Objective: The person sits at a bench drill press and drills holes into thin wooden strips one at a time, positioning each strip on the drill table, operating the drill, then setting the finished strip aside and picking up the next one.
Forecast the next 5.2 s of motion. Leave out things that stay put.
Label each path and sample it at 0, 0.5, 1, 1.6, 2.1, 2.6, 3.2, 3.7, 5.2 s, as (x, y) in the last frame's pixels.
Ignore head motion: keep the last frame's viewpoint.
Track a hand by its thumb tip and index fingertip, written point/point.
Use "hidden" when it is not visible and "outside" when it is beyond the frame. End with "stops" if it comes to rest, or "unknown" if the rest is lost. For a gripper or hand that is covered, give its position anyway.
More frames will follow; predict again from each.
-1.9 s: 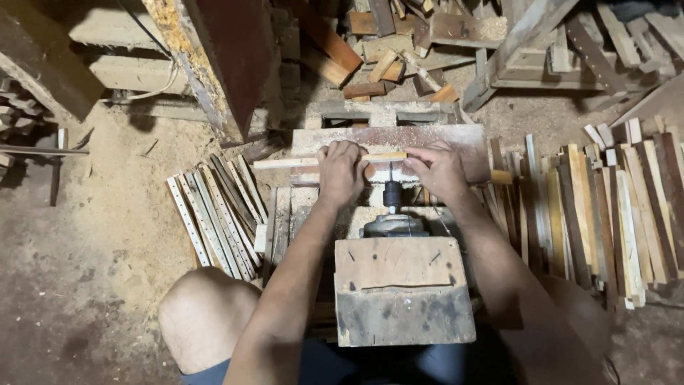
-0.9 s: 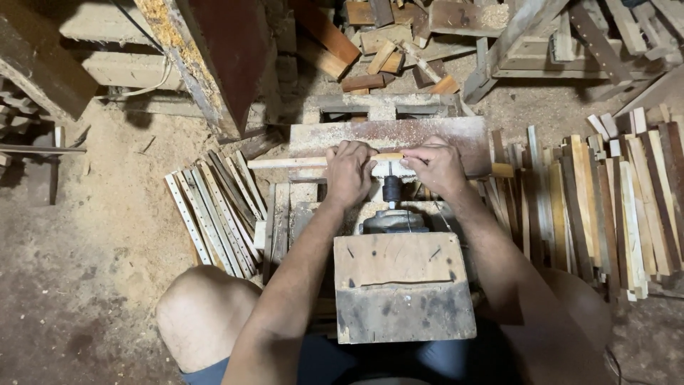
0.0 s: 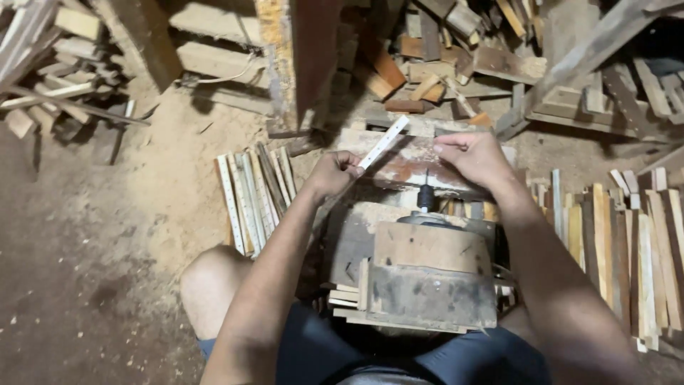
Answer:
pale wooden strip with drilled holes: (363, 165) (272, 182) (248, 202) (246, 191) hidden hidden hidden hidden hidden
left hand: (359, 173)/(360, 170) (270, 172)/(269, 165) (236, 195)/(242, 196) (235, 198)/(245, 198) (245, 165)/(257, 161) (435, 157)/(442, 141) (614, 242)/(595, 232) (560, 278)/(546, 254) (536, 179)/(506, 150)
right hand: (439, 153)/(437, 138) (281, 210)/(292, 201) (244, 222)/(251, 221) (251, 211)/(250, 204) (254, 180)/(242, 169) (476, 186)/(473, 147) (587, 249)/(589, 239) (533, 251)/(530, 252) (612, 274)/(617, 250)

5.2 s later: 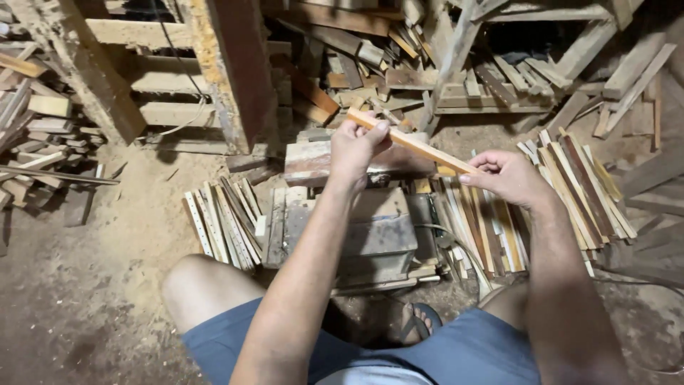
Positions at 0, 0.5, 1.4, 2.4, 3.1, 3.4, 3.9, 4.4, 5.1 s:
reddish-brown wooden strip: (415, 144) (377, 164) (367, 143) (388, 152) (403, 153) (405, 155) (405, 157) (405, 158) (396, 156)
left hand: (385, 123)/(371, 115) (309, 155)/(300, 143) (312, 162)/(314, 158) (338, 169)/(339, 163) (349, 169)/(350, 164) stops
right hand: (467, 184)/(467, 168) (434, 179)/(438, 160) (403, 128)/(407, 134) (376, 158)/(382, 147) (379, 160)/(386, 155) (381, 163)/(387, 157) (382, 163)/(387, 159) (381, 164)/(387, 160) (371, 163)/(377, 157)

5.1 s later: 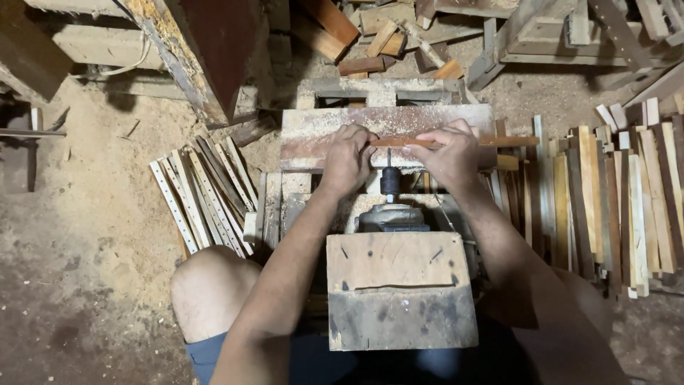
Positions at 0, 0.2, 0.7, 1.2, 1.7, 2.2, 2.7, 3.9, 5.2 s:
reddish-brown wooden strip: (449, 141) (448, 144) (445, 150) (437, 139) (434, 142) (428, 147) (409, 135) (483, 73) (540, 139)
left hand: (373, 149)/(374, 143) (373, 150)/(373, 146) (372, 155)/(372, 151) (369, 147)/(369, 140) (368, 149)/(368, 143) (371, 154)/(367, 148) (357, 142)/(354, 136) (421, 95)/(428, 71) (538, 199)/(534, 188)
right hand: (409, 148)/(419, 140) (410, 149)/(419, 140) (407, 154)/(417, 148) (421, 147)/(433, 137) (420, 148)/(434, 140) (420, 151)/(433, 145) (430, 143)/(442, 130) (515, 114)/(525, 108) (535, 218)/(533, 220)

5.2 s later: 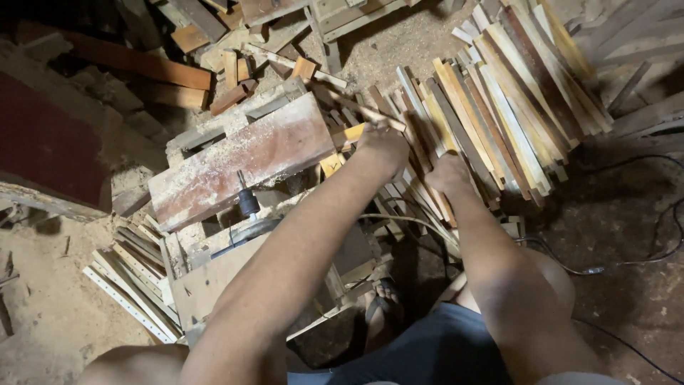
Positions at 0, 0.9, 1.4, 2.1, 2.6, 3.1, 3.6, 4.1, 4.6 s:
orange-brown wooden strip: hidden (273, 156) (252, 164) (282, 152) stops
left hand: (391, 165)/(391, 154) (214, 163)/(216, 148) (201, 188)/(196, 183) (232, 188)/(228, 178) (238, 186)/(234, 180) (238, 186)/(234, 182) (239, 188)/(233, 184) (237, 189)/(233, 185) (235, 183)/(231, 174)
right hand: (438, 172)/(442, 174) (329, 154)/(320, 146) (300, 155)/(297, 140) (262, 172)/(267, 158) (260, 173)/(263, 161) (263, 172)/(268, 163) (263, 173)/(269, 166) (265, 174)/(267, 165) (261, 174)/(262, 162)

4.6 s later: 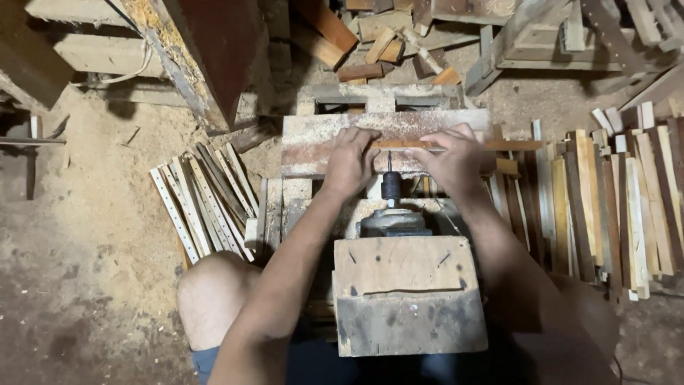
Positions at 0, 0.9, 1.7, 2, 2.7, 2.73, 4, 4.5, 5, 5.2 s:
orange-brown wooden strip: (452, 144) (449, 146) (437, 140) (434, 141) (432, 144) (432, 144) (418, 142) (415, 144) (417, 146) (416, 140)
left hand: (378, 150)/(378, 140) (374, 156)/(370, 152) (360, 150)/(357, 144) (359, 152)/(356, 146) (360, 156)/(356, 151) (360, 156)/(356, 151) (369, 151)/(365, 147) (370, 153)/(364, 151) (371, 154)/(365, 151) (369, 148)/(363, 145)
right hand: (410, 153)/(422, 142) (407, 150)/(419, 145) (429, 151)/(443, 135) (426, 151)/(440, 140) (428, 152)/(440, 145) (428, 152)/(440, 146) (419, 151)/(434, 141) (420, 149)/(432, 144) (420, 148)/(433, 146) (418, 149)/(433, 140)

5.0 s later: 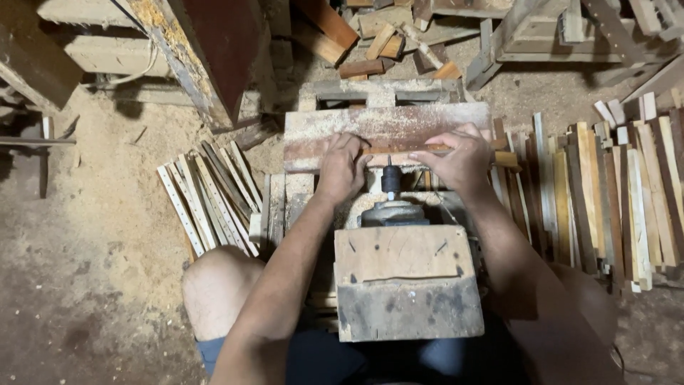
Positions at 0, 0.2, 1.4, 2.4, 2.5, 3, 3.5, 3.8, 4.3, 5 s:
orange-brown wooden strip: (415, 149) (413, 142) (404, 146) (395, 146) (394, 146) (396, 147) (396, 147) (386, 145) (381, 148) (381, 152)

